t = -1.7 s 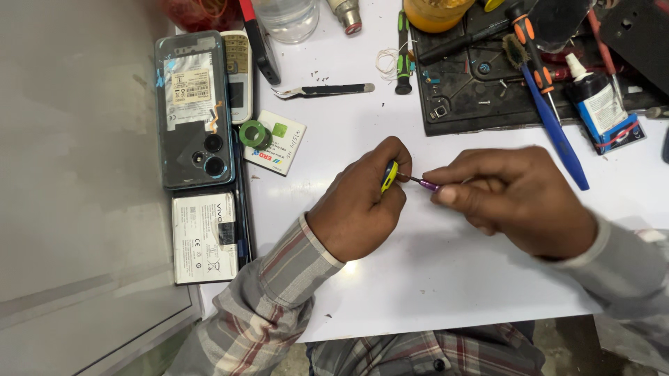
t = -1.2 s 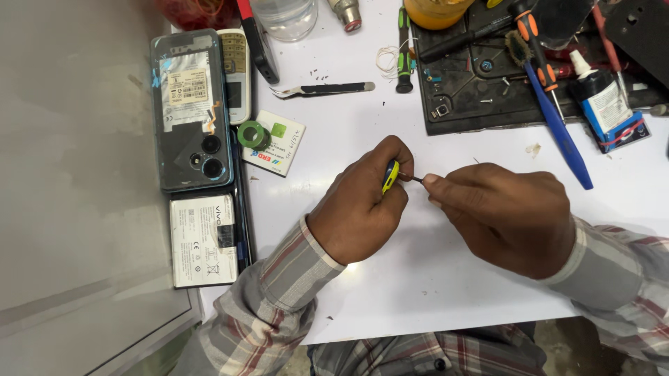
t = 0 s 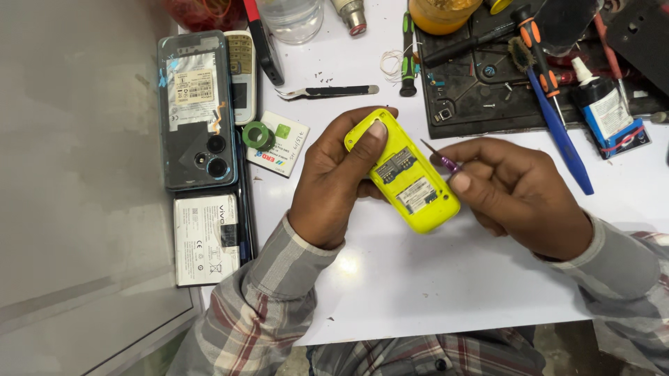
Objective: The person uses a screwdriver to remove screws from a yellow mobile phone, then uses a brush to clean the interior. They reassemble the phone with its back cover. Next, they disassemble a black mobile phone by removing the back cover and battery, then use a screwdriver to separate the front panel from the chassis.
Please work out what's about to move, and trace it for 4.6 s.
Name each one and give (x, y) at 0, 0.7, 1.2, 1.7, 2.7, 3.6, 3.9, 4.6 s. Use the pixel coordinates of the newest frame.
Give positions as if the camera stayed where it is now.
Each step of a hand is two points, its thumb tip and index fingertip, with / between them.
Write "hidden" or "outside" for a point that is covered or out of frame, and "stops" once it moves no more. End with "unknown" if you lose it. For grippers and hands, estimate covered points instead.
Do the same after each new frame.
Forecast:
yellow keypad phone: (402, 171) (404, 145) (370, 124) (379, 125) (405, 145) (399, 156) (407, 155) (376, 136)
purple screwdriver: (456, 169) (487, 152) (464, 159) (457, 163) (443, 170) (460, 167) stops
dark blue phone back cover: outside outside outside outside outside outside outside (484, 220)
left hand: (375, 131)/(394, 119) (400, 168)/(398, 117) (337, 119)/(372, 89) (348, 126)/(382, 98) (389, 150)/(408, 110) (383, 156)/(411, 132) (382, 155)/(418, 134) (338, 119)/(392, 117)
right hand: (459, 183)/(439, 165) (492, 147)/(468, 144) (457, 172)/(453, 151) (449, 180)/(438, 164) (453, 174)/(446, 156) outside outside (491, 231)/(474, 195)

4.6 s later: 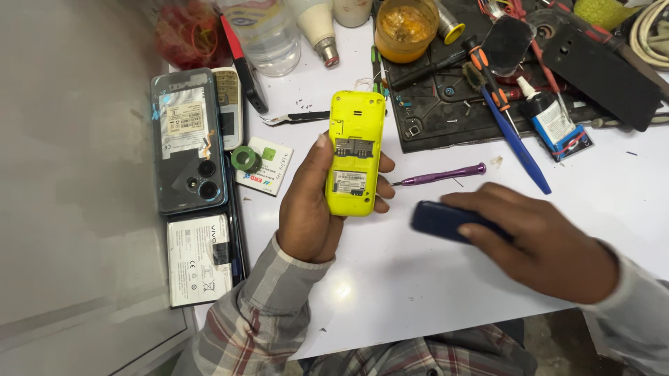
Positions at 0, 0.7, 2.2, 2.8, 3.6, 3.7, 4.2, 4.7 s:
yellow keypad phone: (354, 154) (379, 178) (373, 187) (379, 190) (367, 192) (362, 191) (352, 182) (323, 169)
dark blue phone back cover: (460, 225) (416, 227) stops
blue toothbrush: (510, 134) (525, 127) (434, 148) (440, 160) (445, 168) (445, 161) (413, 202) (418, 193)
left hand: (318, 139)/(367, 136) (348, 161)/(372, 108) (326, 142)/(385, 125) (380, 165)/(394, 150) (362, 152)/(382, 154) (344, 146)/(378, 158) (360, 148)/(367, 158) (324, 152)/(332, 146)
right hand: (468, 234)/(450, 203) (534, 138)/(531, 122) (436, 153)/(439, 154) (440, 166)/(442, 163) (442, 170)/(448, 170) (443, 162)/(447, 163) (415, 207)/(414, 203) (420, 199)/(422, 188)

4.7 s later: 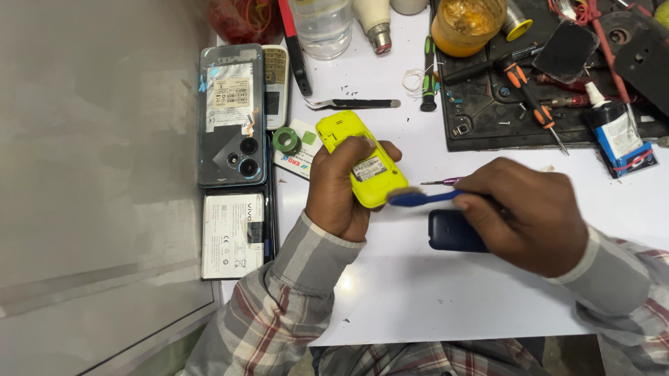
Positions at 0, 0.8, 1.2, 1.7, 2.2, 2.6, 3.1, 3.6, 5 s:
yellow keypad phone: (362, 159) (395, 173) (404, 182) (416, 180) (411, 169) (403, 192) (396, 187) (393, 185) (393, 145)
dark blue phone back cover: (460, 232) (460, 232) (460, 232) (460, 232) (460, 232) (460, 232) (460, 232) (460, 232) (492, 215)
blue toothbrush: (460, 194) (443, 211) (465, 183) (484, 169) (480, 178) (463, 184) (465, 180) (504, 130) (548, 157)
left hand: (365, 142)/(373, 136) (347, 126)/(408, 170) (372, 126)/(409, 177) (422, 198)/(435, 164) (411, 198)/(441, 149) (368, 136)/(422, 157) (358, 131)/(419, 171) (365, 125)/(424, 157) (364, 128)/(401, 119)
right hand: (459, 201)/(463, 190) (444, 216)/(445, 207) (465, 188)/(466, 185) (482, 169)/(482, 172) (475, 180)/(476, 178) (463, 195)/(464, 184) (459, 185)/(470, 176) (502, 135)/(506, 129) (485, 243)/(487, 197)

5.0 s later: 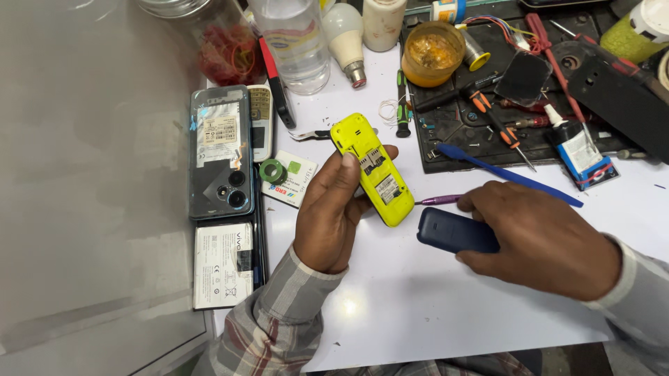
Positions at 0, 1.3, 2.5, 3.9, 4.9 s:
yellow keypad phone: (372, 170) (408, 192) (413, 188) (409, 180) (422, 184)
dark blue phone back cover: (462, 233) (442, 183) (425, 182) (420, 179) (438, 170)
left hand: (343, 157)/(379, 146) (404, 196)/(402, 166) (409, 208)/(411, 177) (362, 178)/(373, 157) (392, 191)/(390, 163)
right hand: (469, 258)/(468, 213) (438, 202)/(427, 161) (423, 225)/(423, 172) (452, 213)/(449, 177) (496, 173)/(458, 165)

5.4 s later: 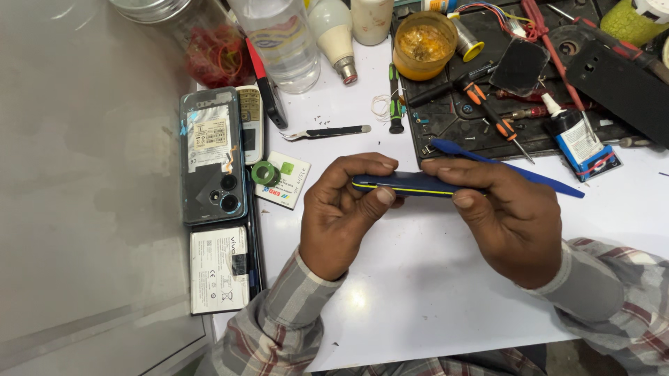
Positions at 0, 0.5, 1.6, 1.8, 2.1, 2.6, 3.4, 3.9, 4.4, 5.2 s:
yellow keypad phone: (410, 187) (414, 178) (415, 179) (414, 183) (418, 199) (429, 168) (526, 49) outside outside outside
left hand: (387, 193)/(385, 168) (369, 176)/(387, 157) (369, 170)/(370, 150) (374, 172)/(385, 162) (385, 178)/(396, 163) (396, 179)/(393, 170) (410, 197)/(403, 184) (409, 199)/(405, 189) (393, 187)/(389, 176) (271, 166)/(243, 149)
right hand: (459, 192)/(449, 175) (467, 178)/(448, 166) (415, 216)/(422, 163) (417, 222)/(428, 171) (432, 196)/(420, 194) (448, 177)/(447, 158) (561, 35)/(550, 54) outside (487, 100)/(479, 102) (412, 222)/(409, 216)

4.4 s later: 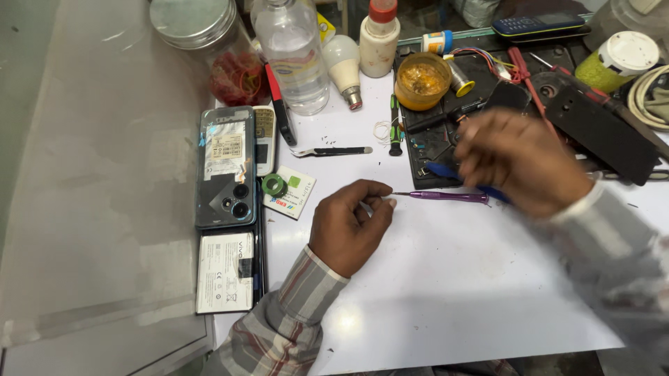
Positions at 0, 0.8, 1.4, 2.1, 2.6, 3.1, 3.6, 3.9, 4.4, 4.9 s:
stack of blue smartphone and white keypad phone: (232, 165) (232, 165) (230, 114) (235, 118) (240, 122) (238, 121) (209, 97) (177, 70) stops
black and silver keypad phone: hidden hidden hidden hidden hidden hidden (239, 147) (239, 147) (239, 147) (221, 141)
left hand: (391, 204)/(387, 194) (280, 179)/(257, 162) (232, 142)/(209, 122) (235, 132)/(203, 108) (253, 151)/(213, 121) (250, 160)/(213, 111) (203, 130)/(193, 113) (173, 111)/(162, 95) (183, 110)/(158, 92) (185, 114)/(155, 91)
right hand: (477, 131)/(470, 133) (406, 238)/(404, 233) (400, 233)/(400, 229) (401, 233)/(402, 229) (400, 233)/(400, 228) (400, 233)/(401, 229) (400, 236)/(401, 230) (400, 234)/(401, 230) (340, 212)/(330, 195) (213, 143)/(238, 142)

